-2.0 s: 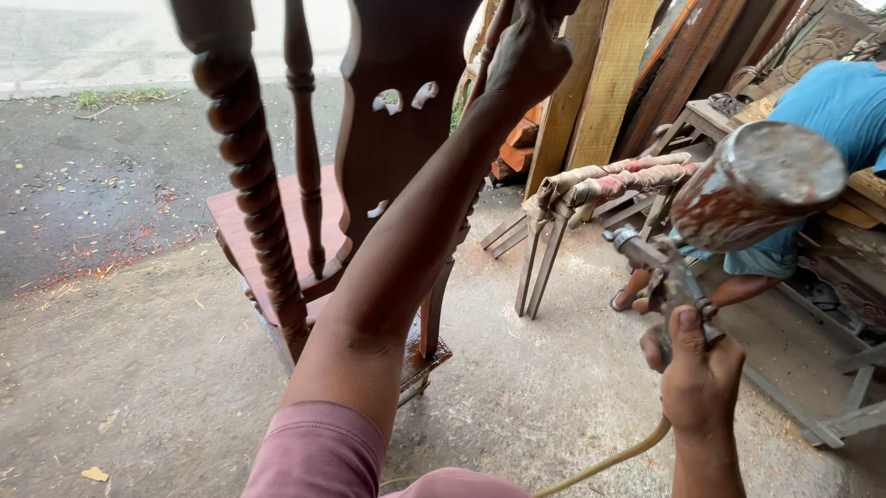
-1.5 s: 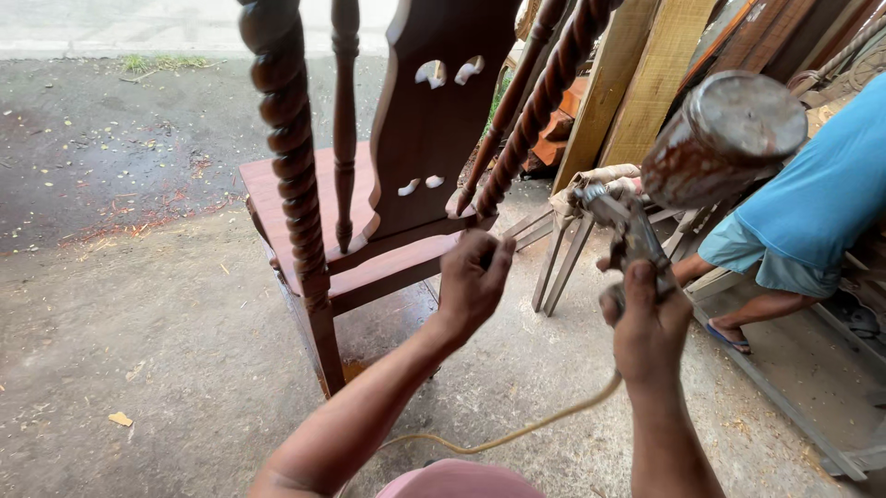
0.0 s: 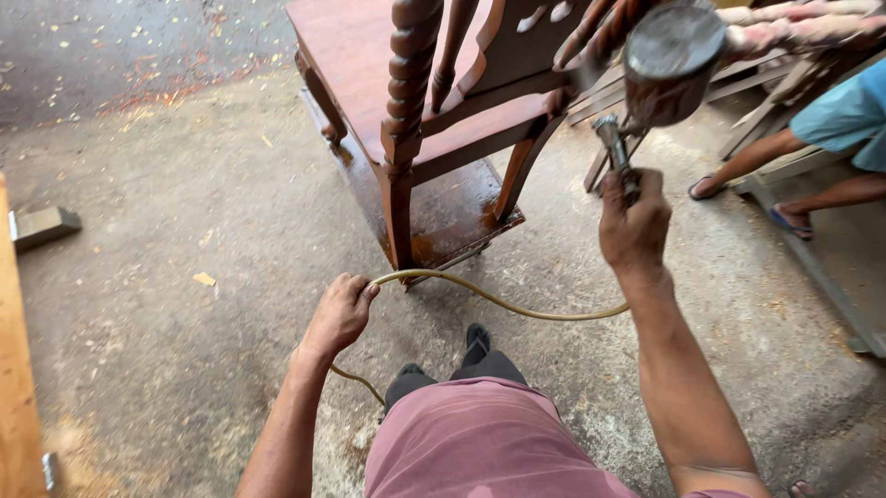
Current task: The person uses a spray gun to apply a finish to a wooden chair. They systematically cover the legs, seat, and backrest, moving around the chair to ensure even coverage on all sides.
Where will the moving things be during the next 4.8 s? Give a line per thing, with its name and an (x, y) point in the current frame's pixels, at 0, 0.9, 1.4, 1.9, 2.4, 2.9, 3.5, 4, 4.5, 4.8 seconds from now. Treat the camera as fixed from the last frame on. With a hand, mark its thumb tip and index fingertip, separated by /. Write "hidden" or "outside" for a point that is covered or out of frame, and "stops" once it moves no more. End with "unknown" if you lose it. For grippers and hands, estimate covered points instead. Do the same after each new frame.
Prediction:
metal spray gun with paint cup: (648, 111) (465, 179) (585, 153) (642, 136) (520, 171) (611, 120) (601, 107) (680, 97) (688, 94) (692, 93)
yellow air hose: (485, 296) (422, 298) (451, 288) (477, 291) (469, 285) (493, 279) (489, 295) (508, 321) (699, 271) (794, 223)
left hand: (376, 285)/(369, 289) (379, 297)/(374, 286) (390, 289)/(384, 276) (401, 286)/(394, 275) (424, 282)/(418, 272) (427, 279)/(421, 268) (429, 292)/(424, 278) (429, 316)/(426, 307) (526, 291)/(519, 282) (628, 276)/(613, 261)
right hand: (610, 174)/(625, 183) (458, 219)/(477, 216) (546, 191)/(553, 198) (606, 166)/(594, 178) (525, 219)/(517, 224) (597, 153)/(585, 164) (575, 161)/(571, 170) (647, 169)/(658, 177) outside outside

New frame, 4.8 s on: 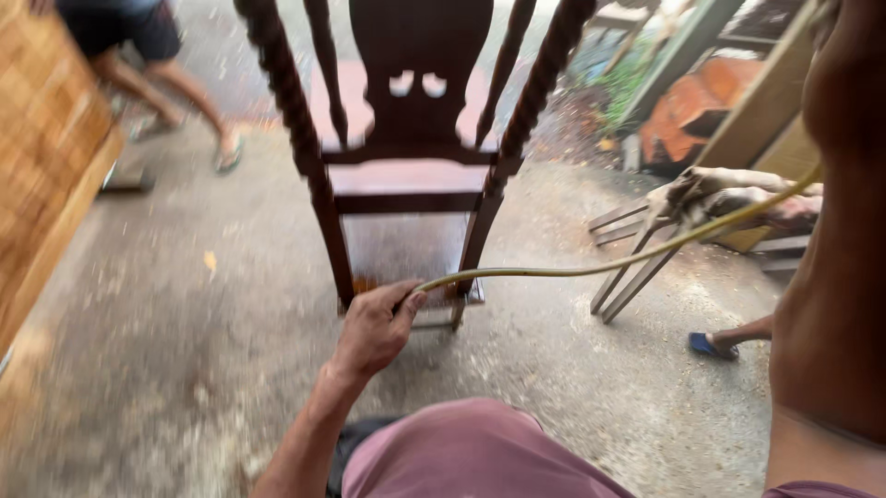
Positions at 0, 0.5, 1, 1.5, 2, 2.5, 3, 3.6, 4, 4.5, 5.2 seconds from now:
metal spray gun with paint cup: (549, 146) (580, 156) (506, 227) (565, 186) (561, 112) (607, 48) outside (505, 99) outside (550, 4) outside
yellow air hose: (568, 273) (537, 334) (520, 348) (494, 339) (483, 321) (527, 293) (567, 264) (551, 284) (577, 242) (548, 267) (556, 269)
left hand: (420, 295)/(420, 280) (470, 344)/(462, 337) (479, 358)/(469, 351) (439, 333)/(429, 330) (411, 322)/(403, 315) (445, 312)/(437, 301) (468, 297)/(457, 289) (478, 301)/(463, 291) (470, 300)/(458, 286) (463, 300)/(448, 288) (458, 301)/(446, 290)
right hand: (766, 87)/(784, 97) (584, 212)/(600, 206) (520, 265)/(531, 255) (558, 239)/(553, 247) (553, 165)/(559, 180) (603, 118)/(614, 117) (649, 55)/(649, 56) (538, 154)/(554, 145) outside (565, 70)/(577, 72) (608, 8)/(610, 27)

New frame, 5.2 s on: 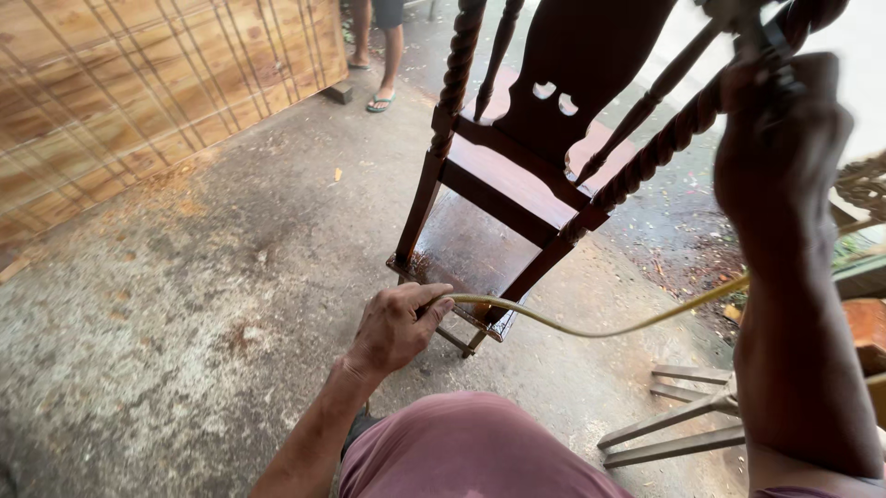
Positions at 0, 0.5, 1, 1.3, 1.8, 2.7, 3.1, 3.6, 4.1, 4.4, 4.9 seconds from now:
metal spray gun with paint cup: (755, 35) (687, 93) (605, 105) (782, 59) (570, 98) (584, 10) (494, 102) (583, 2) (570, 20) (498, 114) (444, 224)
yellow air hose: (554, 325) (497, 328) (484, 338) (503, 313) (472, 336) (486, 288) (475, 304) (483, 275) (473, 296) (447, 310) (423, 327)
left hand: (448, 304)/(446, 290) (424, 295)/(425, 283) (419, 298)/(422, 288) (410, 287)/(413, 278) (407, 290)/(409, 280) (403, 280)/(402, 270) (406, 284)/(403, 270) (398, 283)/(397, 272) (385, 293)/(386, 289) (390, 298)/(391, 290) (395, 316)/(390, 311)
right hand: (749, 72)/(746, 99) (662, 154)/(680, 168) (587, 193)/(611, 201) (741, 99)/(728, 120) (558, 189)/(581, 199) (587, 46)/(605, 53) (503, 177)/(529, 187) (586, 27)/(598, 40) (572, 66)/(586, 75) (498, 186)/(518, 186) (445, 270)/(463, 260)

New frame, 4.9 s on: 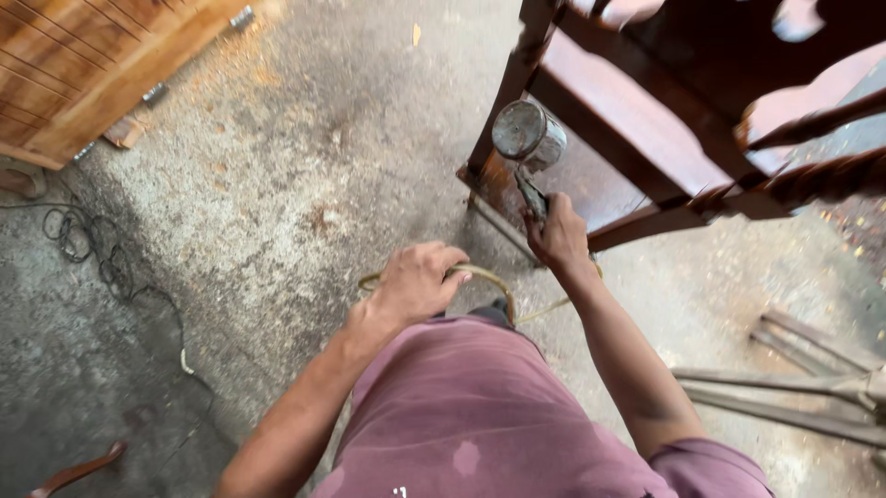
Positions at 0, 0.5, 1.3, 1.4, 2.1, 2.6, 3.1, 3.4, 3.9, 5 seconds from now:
metal spray gun with paint cup: (529, 155) (531, 209) (864, 286) (801, 236) (813, 182) outside hidden outside outside outside
yellow air hose: (498, 284) (481, 305) (522, 289) (524, 286) (537, 249) (520, 220) (559, 174) (541, 189) (523, 220) (574, 237)
left hand: (469, 276)/(463, 268) (449, 269)/(446, 261) (497, 242)/(498, 234) (504, 233)/(505, 225) (527, 194)/(534, 189) (530, 182)/(537, 181) (538, 166)/(545, 170) (541, 164)/(548, 168) (549, 162)/(557, 166) (569, 170)/(577, 161)
right hand: (526, 212)/(548, 201) (521, 253)/(540, 256) (749, 318)/(729, 304) (695, 287)/(673, 285) (673, 236)/(662, 256) (845, 83)/(846, 166) unknown

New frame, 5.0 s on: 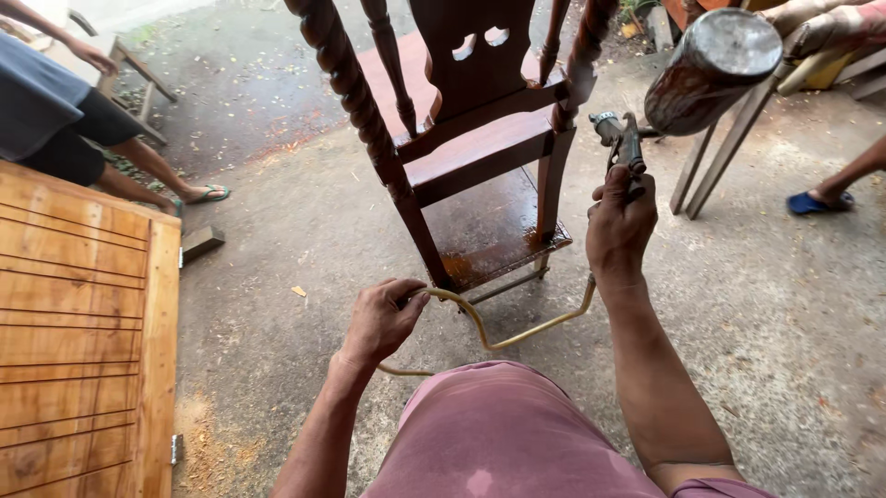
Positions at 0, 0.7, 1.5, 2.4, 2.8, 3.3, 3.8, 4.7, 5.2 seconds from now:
metal spray gun with paint cup: (671, 108) (668, 75) (650, 24) outside outside outside outside outside outside
yellow air hose: (478, 322) (478, 321) (475, 331) (485, 323) (520, 289) (550, 314) (587, 286) (743, 66) (696, 19)
left hand: (429, 294)/(427, 285) (421, 284)/(419, 275) (414, 295)/(414, 286) (417, 295)/(417, 286) (431, 300)/(432, 293) (423, 320)/(427, 310) (430, 294)/(433, 293) (595, 117)/(582, 110) (598, 101)/(583, 101)
right hand: (614, 167)/(600, 179) (605, 162)/(590, 170) (620, 127)/(583, 133) outside/(568, 36) outside outside outside outside outside

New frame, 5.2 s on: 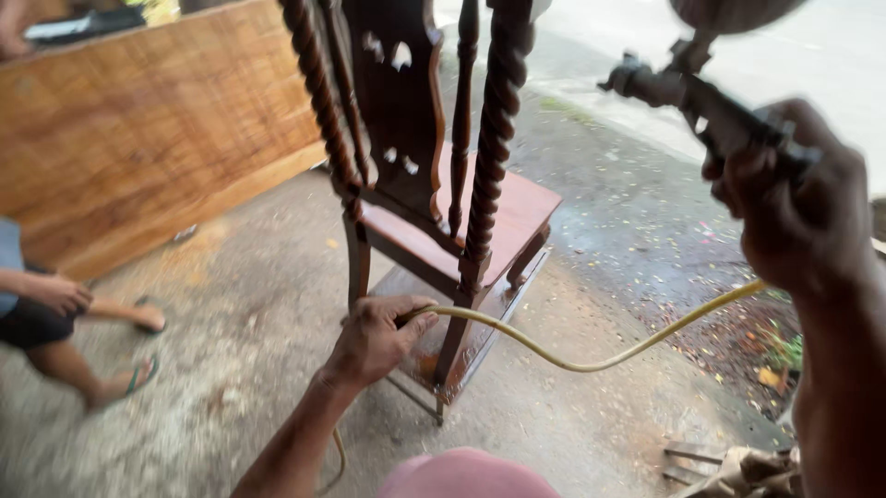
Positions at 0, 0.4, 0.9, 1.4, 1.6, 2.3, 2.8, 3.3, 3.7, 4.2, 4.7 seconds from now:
metal spray gun with paint cup: (713, 90) (541, 196) (468, 294) (445, 347) (455, 305) (443, 289) (470, 249) (433, 265) (419, 274) (452, 246) (430, 274)
yellow air hose: (540, 351) (552, 357) (498, 393) (500, 427) (494, 392) (484, 373) (491, 340) (493, 356) (496, 347) (508, 322) (497, 345)
left hand: (433, 316)/(434, 303) (481, 353)/(474, 341) (466, 405)/(458, 402) (464, 430)/(459, 436) (460, 401)/(454, 401) (475, 332)/(464, 323) (465, 325)/(455, 319) (481, 328)/(473, 324) (476, 328)/(467, 325) (479, 326)/(467, 324) (469, 339)/(459, 336)
right hand: (740, 150)/(725, 149) (584, 255)/(586, 236) (500, 330)/(502, 310) (472, 368)/(476, 352) (483, 334)/(482, 324) (447, 294)/(450, 317) (496, 258)/(480, 284) (443, 273)/(445, 298) (423, 258)/(430, 278) (443, 230)/(441, 245) (439, 281)/(445, 295)

